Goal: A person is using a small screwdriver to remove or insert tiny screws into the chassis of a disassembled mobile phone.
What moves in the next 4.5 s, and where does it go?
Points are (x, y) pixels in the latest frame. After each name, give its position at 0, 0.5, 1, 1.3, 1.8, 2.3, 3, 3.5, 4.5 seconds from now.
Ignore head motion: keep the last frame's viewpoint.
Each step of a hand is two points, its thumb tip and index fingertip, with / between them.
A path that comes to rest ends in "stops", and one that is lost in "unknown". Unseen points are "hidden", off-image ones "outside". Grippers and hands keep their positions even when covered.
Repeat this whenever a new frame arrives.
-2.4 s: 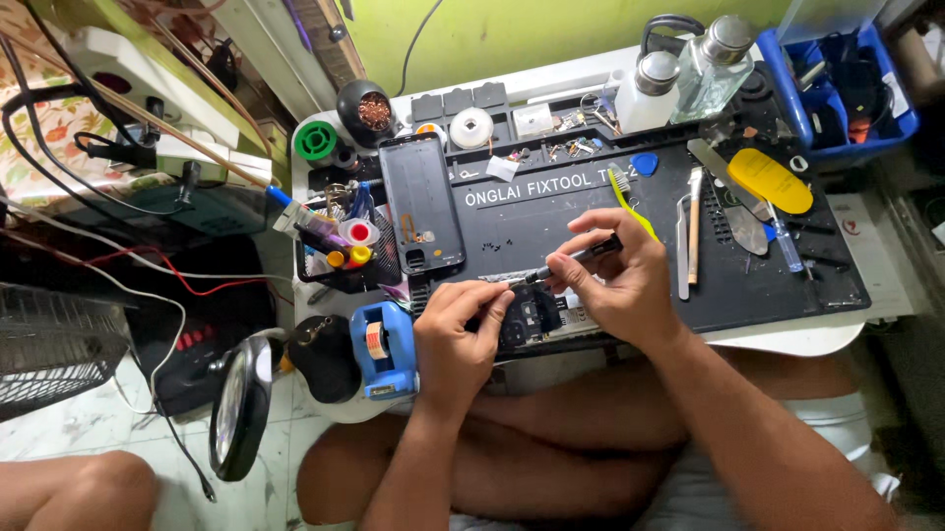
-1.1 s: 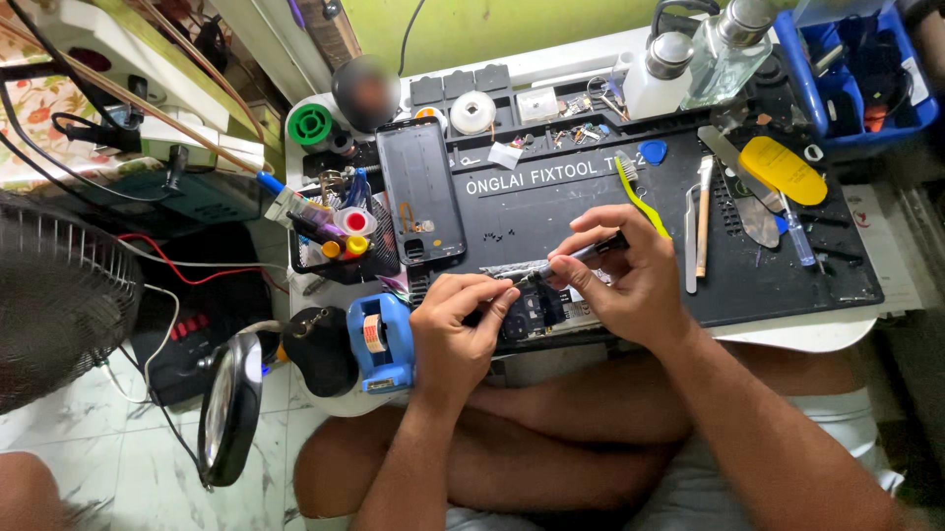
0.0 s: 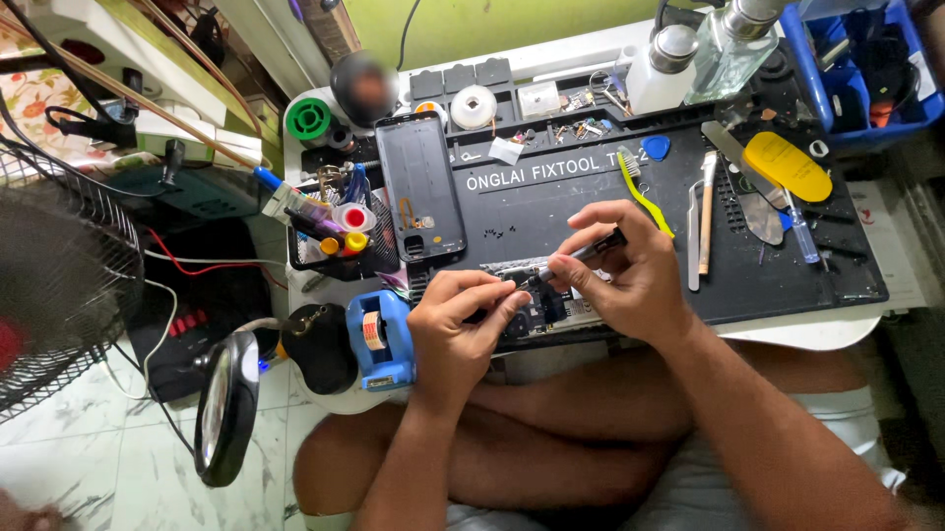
small black precision screwdriver: (582, 255) (584, 240) (553, 265) (535, 280) (503, 289) (512, 286) (555, 234) (553, 198) (574, 200)
opened mobile phone chassis: (573, 299) (561, 295) (554, 299) (551, 300) (516, 312) (513, 316) (560, 297) (562, 293) (573, 292)
left hand: (521, 293)/(513, 286) (512, 326)/(473, 242) (524, 340)/(475, 244) (527, 344)/(483, 248) (529, 344)/(489, 258) (533, 342)/(504, 278) (519, 346)/(510, 282) (522, 336)/(511, 279) (509, 234)/(509, 228)
right hand: (554, 259)/(574, 227) (545, 239)/(573, 193) (529, 273)/(515, 234) (517, 282)/(498, 243) (515, 303)/(482, 276) (513, 299)/(512, 279) (532, 266)/(518, 230) (540, 197)/(556, 168) (558, 199)/(577, 171)

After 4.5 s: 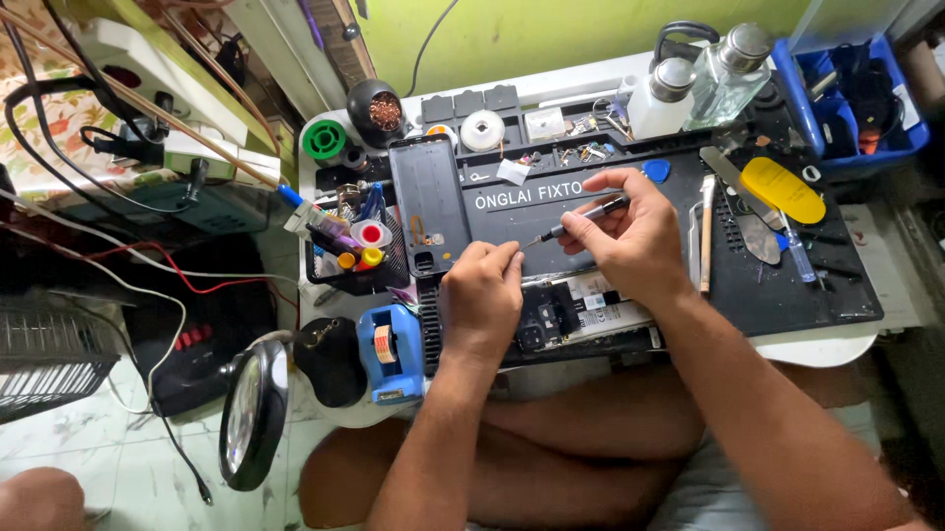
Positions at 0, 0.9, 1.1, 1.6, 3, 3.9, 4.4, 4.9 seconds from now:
small black precision screwdriver: (582, 220) (589, 229) (594, 238) (595, 247) (558, 329) hidden hidden hidden
left hand: (519, 251)/(518, 246) (523, 258)/(525, 252) (524, 262)/(523, 255) (527, 276)/(526, 266) (505, 284)/(498, 279) (513, 296)/(515, 283) (517, 302)/(517, 299) (520, 295)/(520, 295)
right hand: (566, 218)/(584, 192) (567, 228)/(588, 203) (571, 235)/(597, 206) (571, 251)/(592, 212) (538, 335)/(519, 306) (516, 348)/(506, 314) (515, 355)/(502, 336) (522, 341)/(518, 329)

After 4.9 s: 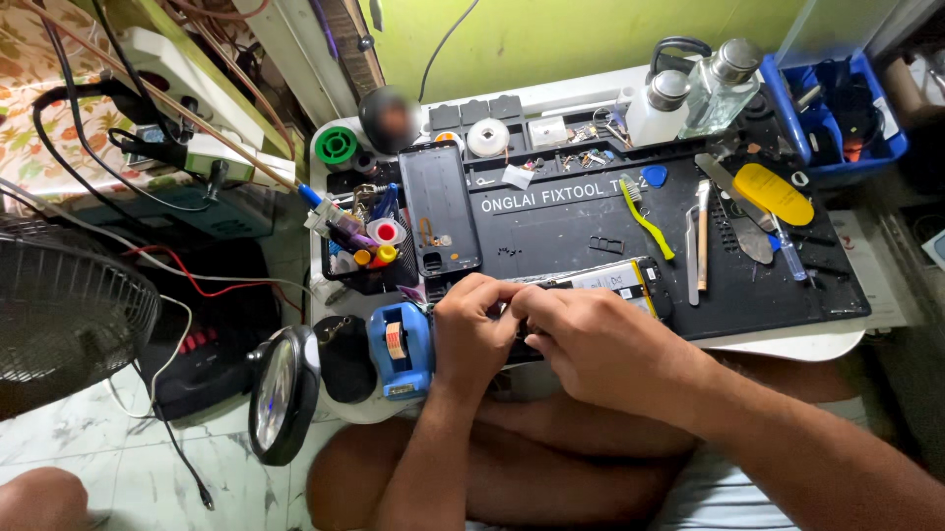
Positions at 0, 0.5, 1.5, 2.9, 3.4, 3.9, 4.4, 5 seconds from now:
small black precision screwdriver: hidden (581, 264) (603, 250) (558, 280) (523, 281) (532, 282) (537, 279) (528, 279)
opened mobile phone chassis: (588, 292) (578, 308) (578, 305) (572, 307) (541, 319) stops
left hand: (527, 291)/(527, 291) (536, 290)/(528, 287) (567, 345)/(518, 263) (556, 362)/(525, 284) (556, 366)/(525, 284) (500, 337)/(493, 238) (455, 286)/(477, 256) (500, 292)/(504, 273)
right hand: (530, 334)/(527, 322) (564, 271)/(578, 243) (585, 262)/(594, 234) (543, 286)/(531, 254) (523, 291)/(517, 279) (522, 292)/(507, 265) (520, 293)/(514, 272) (515, 295)/(508, 254)

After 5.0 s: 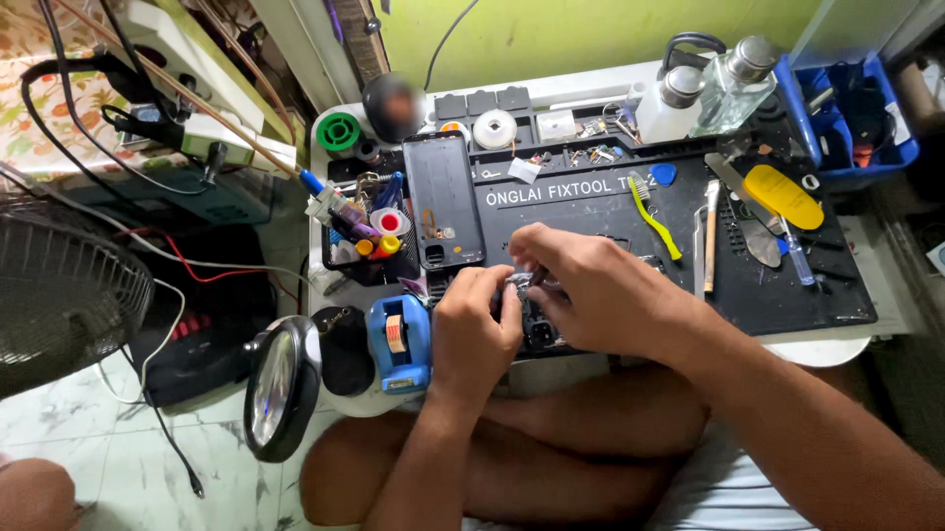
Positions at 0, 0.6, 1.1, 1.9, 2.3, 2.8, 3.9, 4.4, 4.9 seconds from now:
small black precision screwdriver: (537, 274) (567, 220) (585, 234) (585, 246) (609, 247) (641, 288) (613, 276) (587, 298) (584, 294)
opened mobile phone chassis: (549, 317) (581, 305) (585, 308) (585, 308) (586, 302) (589, 305) (583, 303) (582, 307) (576, 307)
left hand: (507, 287)/(511, 268) (510, 284)/(514, 272) (532, 281)/(526, 265) (540, 282)/(534, 279) (569, 320)/(531, 272) (567, 352)/(537, 281) (567, 346)/(534, 271) (568, 347)/(530, 266) (574, 361)/(507, 235)
right hand: (524, 291)/(518, 249) (553, 224)/(562, 199) (562, 239)/(577, 209) (563, 252)/(573, 216) (587, 252)/(590, 216) (606, 297)/(604, 258) (585, 285)/(582, 244) (566, 303)/(551, 265) (574, 313)/(552, 264)

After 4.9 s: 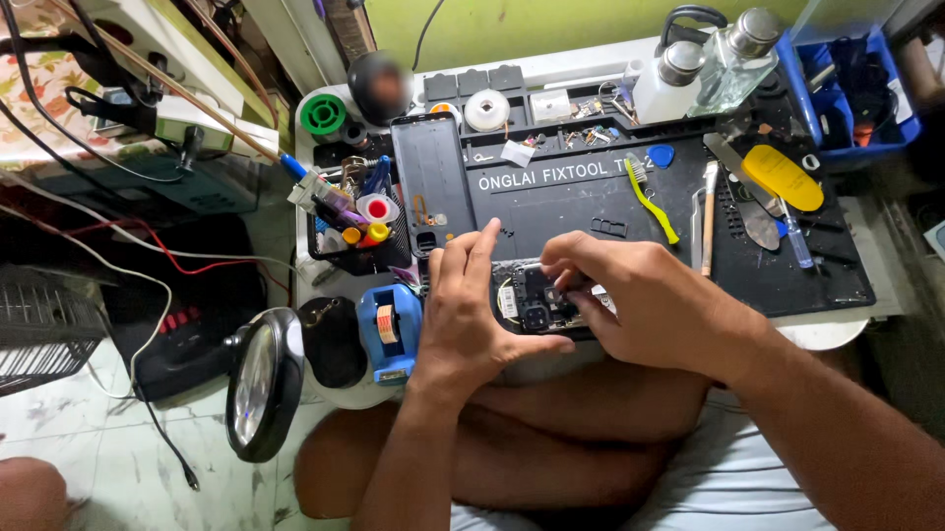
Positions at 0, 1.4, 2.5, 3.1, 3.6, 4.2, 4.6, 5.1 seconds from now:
small black precision screwdriver: (577, 283) (572, 218) (580, 228) (580, 231) (598, 232) (606, 252) (568, 244) (545, 245)
left hand: (568, 351)/(498, 224) (511, 266)/(504, 240) (525, 271)/(516, 267) (530, 272)/(521, 270) (509, 268)/(509, 264) stops
right hand: (568, 303)/(544, 254) (560, 215)/(570, 187) (557, 236)/(569, 201) (555, 247)/(564, 205) (575, 239)/(588, 202) (579, 247)/(611, 210) (544, 248)/(545, 203) (529, 249)/(512, 209)

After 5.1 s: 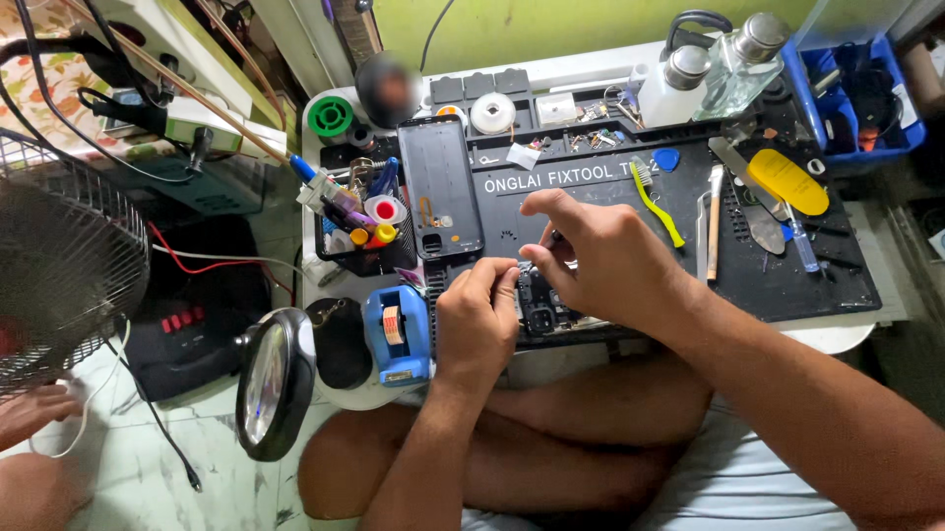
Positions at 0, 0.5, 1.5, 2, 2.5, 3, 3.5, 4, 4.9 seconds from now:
small black precision screwdriver: (555, 243) (539, 240) (572, 233) (581, 238) (617, 234) (641, 278) (639, 294) (655, 283) (650, 278)
opened mobile phone chassis: (567, 301) (569, 302) (578, 301) (578, 301) (585, 295) (590, 296) stops
left hand: (512, 265)/(517, 269) (510, 265)/(517, 264) (530, 272)/(522, 270) (532, 271)/(523, 263) (552, 316)/(530, 240) (550, 349)/(541, 249) (553, 352)/(538, 251) (548, 355)/(553, 254) (551, 350)/(552, 255)
right hand: (539, 247)/(523, 207) (530, 256)/(510, 215) (546, 239)/(556, 209) (554, 243)/(570, 221) (593, 244)/(611, 180) (609, 298)/(628, 222) (612, 304)/(617, 245) (627, 287)/(651, 231) (618, 273)/(654, 231)

